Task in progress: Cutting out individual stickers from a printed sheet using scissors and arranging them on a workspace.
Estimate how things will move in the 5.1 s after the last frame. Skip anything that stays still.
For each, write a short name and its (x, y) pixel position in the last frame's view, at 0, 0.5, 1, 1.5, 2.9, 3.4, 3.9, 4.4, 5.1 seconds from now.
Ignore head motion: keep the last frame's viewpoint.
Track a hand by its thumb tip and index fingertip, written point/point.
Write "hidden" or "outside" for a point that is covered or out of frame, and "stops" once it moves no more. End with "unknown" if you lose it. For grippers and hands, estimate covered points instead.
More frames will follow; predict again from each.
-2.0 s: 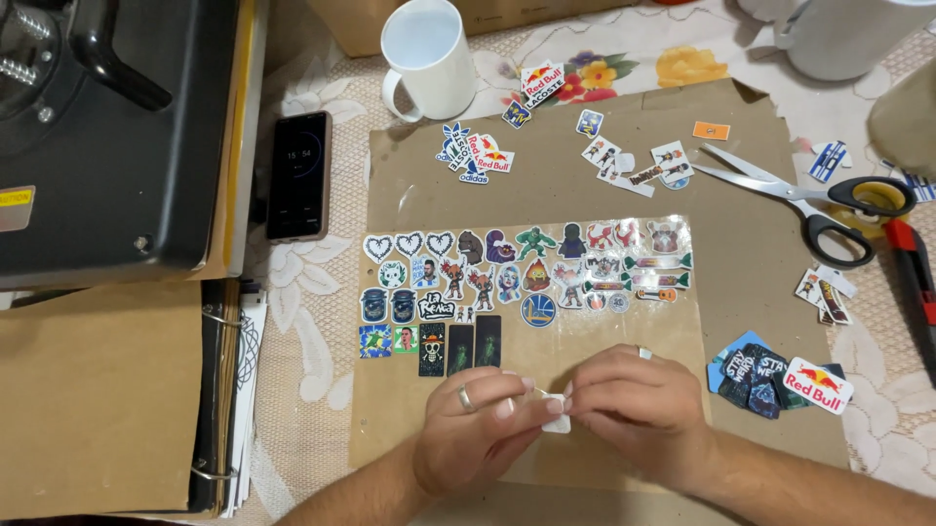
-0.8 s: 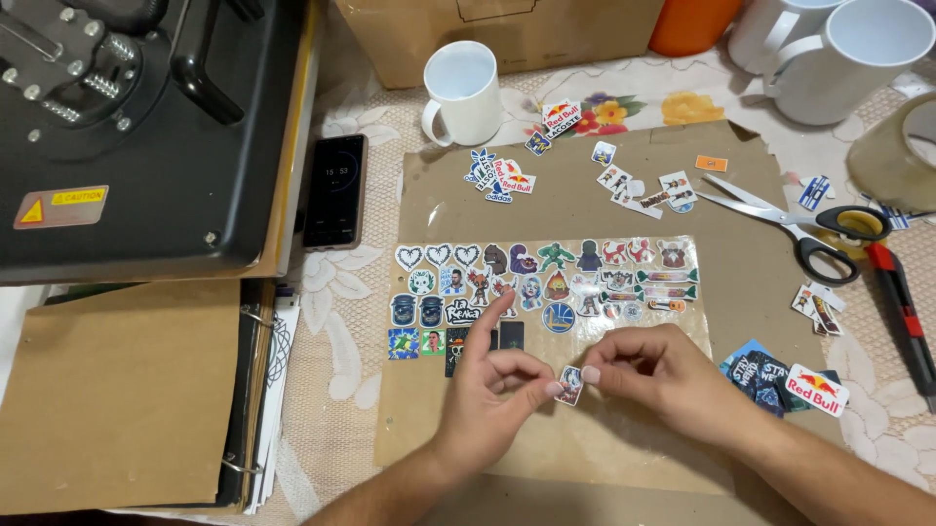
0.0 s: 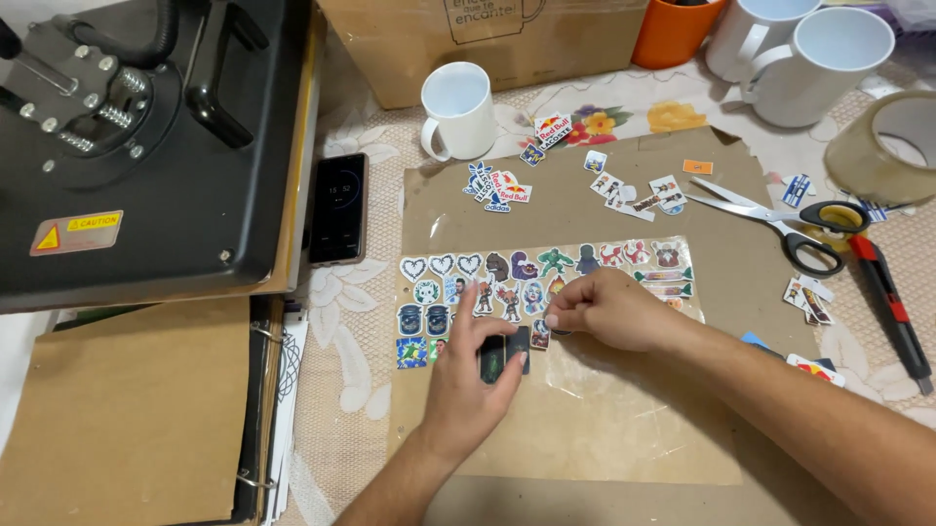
black-handled scissors: (775, 218) (775, 218) (775, 218) (775, 218) (775, 218) (787, 216) (698, 450) (689, 455) (672, 436)
left hand: (523, 355)/(474, 284) (532, 362)/(509, 291) (534, 362)/(518, 296) (526, 354)/(532, 307) (554, 380)/(566, 367) (548, 385)/(561, 374) (627, 400)/(637, 382) (626, 393)/(635, 381) (615, 388)/(613, 372)
right hand: (551, 316)/(563, 331) (548, 314)/(558, 326) (553, 312)/(554, 327) (582, 302)/(603, 286) (879, 305)/(876, 286) (840, 239)/(826, 217) outside/(687, 462) (655, 511)/(673, 473) (704, 455)/(686, 430)

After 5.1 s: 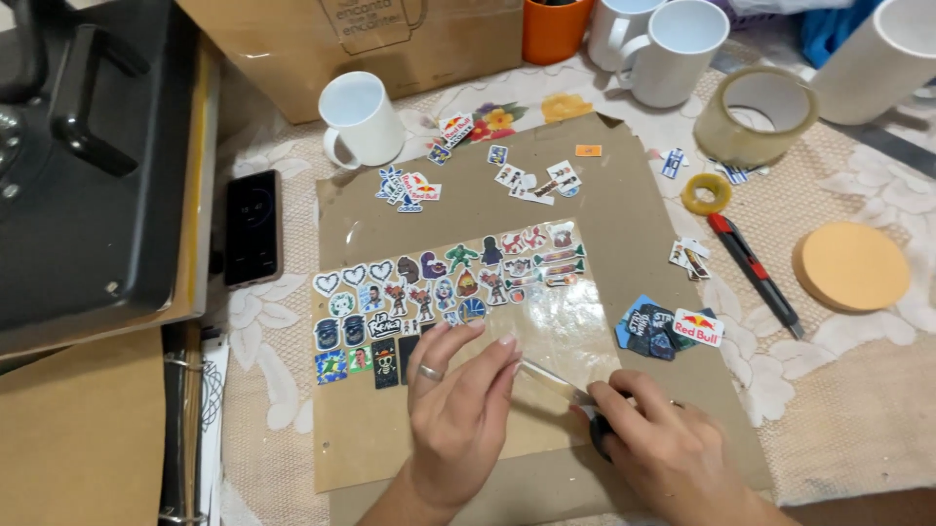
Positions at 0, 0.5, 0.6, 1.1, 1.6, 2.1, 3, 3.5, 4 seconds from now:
black-handled scissors: (582, 397) (637, 217) (632, 221) stops
large Red Bull sticker: (698, 329) (698, 329) (698, 329) (682, 325) (682, 312) (674, 307) (632, 308) (556, 441) (531, 436)
dark green rectangular sticker: (680, 338) hidden hidden hidden (666, 313) (654, 301) (615, 299) (632, 301) (632, 301)
left hand: (515, 359)/(505, 343) (475, 362)/(461, 329) (476, 362)/(459, 329) (469, 360)/(442, 325) (368, 356)/(296, 330) (377, 352)/(304, 324) (483, 378)/(419, 315) (539, 459)/(508, 480) (534, 426)/(449, 447)
right hand: (615, 410)/(596, 390) (664, 249)/(647, 212) (661, 247)/(649, 231) (691, 342)/(698, 321) (691, 310)/(694, 311) (680, 304)/(672, 301) (639, 315)/(627, 306) (587, 433)/(572, 429) (553, 434)/(546, 427)

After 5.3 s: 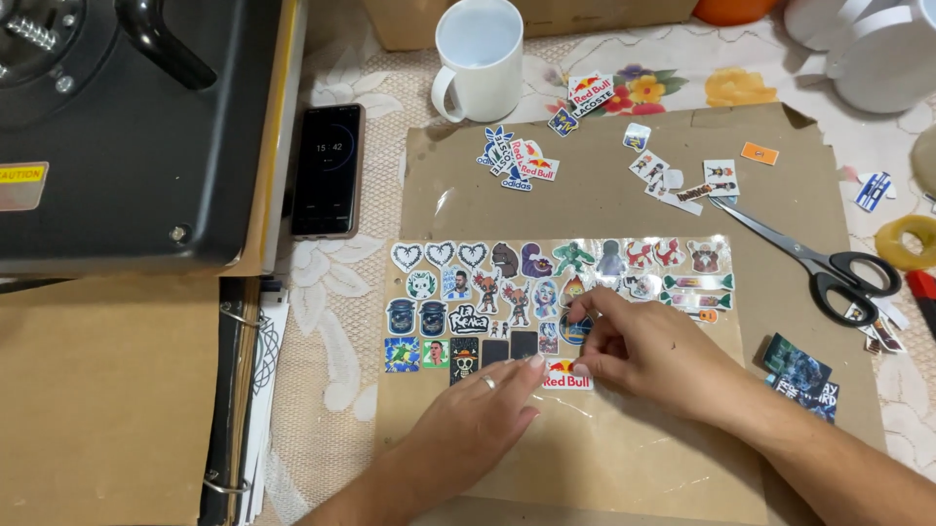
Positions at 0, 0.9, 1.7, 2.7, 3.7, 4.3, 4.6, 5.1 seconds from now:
black-handled scissors: (809, 259) (809, 259) (809, 259) (821, 261) (734, 430) (728, 409) (732, 390) (756, 392)
left hand: (535, 406)/(540, 364) (558, 440)/(564, 392) (591, 411)/(603, 399) (596, 374)/(600, 355) (648, 370)/(655, 356) (627, 350)/(640, 337) (623, 358)/(612, 320) (700, 412)/(680, 352)
right hand: (583, 363)/(575, 326) (624, 312)/(645, 304) unknown

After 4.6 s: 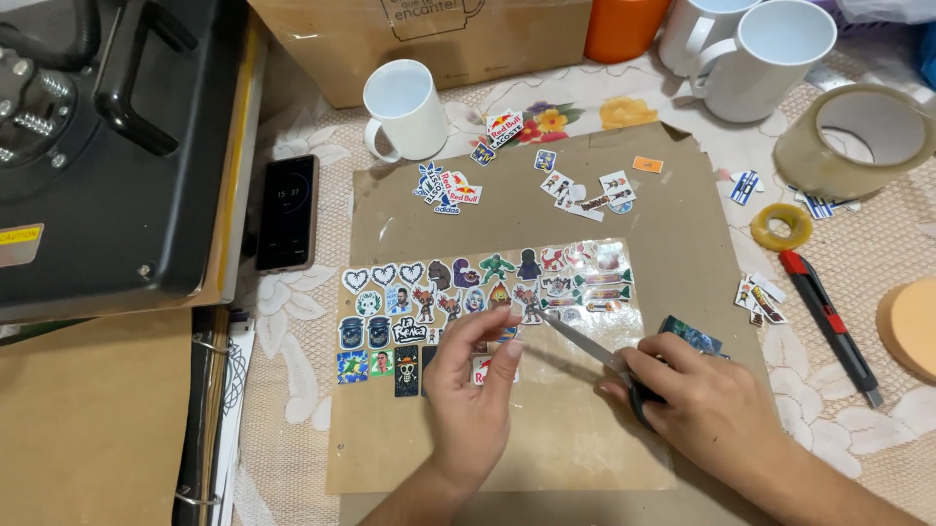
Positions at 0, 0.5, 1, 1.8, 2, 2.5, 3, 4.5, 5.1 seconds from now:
black-handled scissors: (617, 365) (622, 362) (664, 320) (696, 295) stops
narrow brown lettering sticker: (594, 202) (594, 202) (594, 202) (584, 203) (585, 199) (563, 390) (565, 408) (498, 343) (504, 334)
left hand: (516, 343)/(508, 313) (584, 385)/(565, 334) (543, 370)/(517, 332) (469, 329)/(468, 300) (475, 329)/(451, 304) (560, 401)/(520, 413) (560, 410)/(507, 413) (448, 428)/(423, 289) (450, 394)/(407, 294)
right hand: (611, 377)/(631, 367) (624, 369)/(642, 361) (661, 359)/(667, 303) (599, 213)/(596, 196) (607, 201)/(602, 193) (599, 377)/(578, 373) (589, 398)/(575, 392) (511, 352)/(505, 334) (527, 337)/(515, 333)

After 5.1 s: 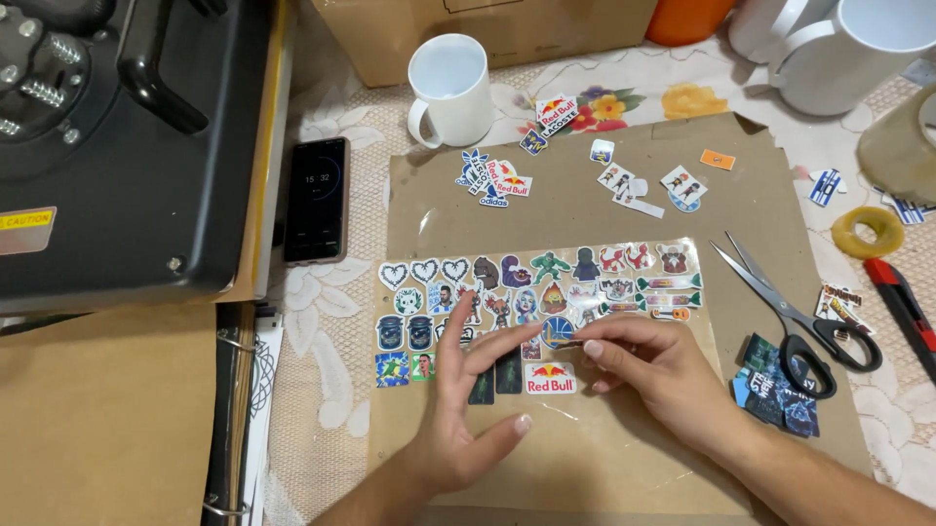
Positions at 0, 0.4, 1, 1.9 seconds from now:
left hand: (526, 416)/(472, 301) (538, 397)/(525, 331) (540, 395)/(531, 335) (527, 392)/(566, 350)
right hand: (589, 348)/(573, 341) (575, 354)/(567, 352) (575, 358)/(566, 353) (644, 316)/(642, 317)

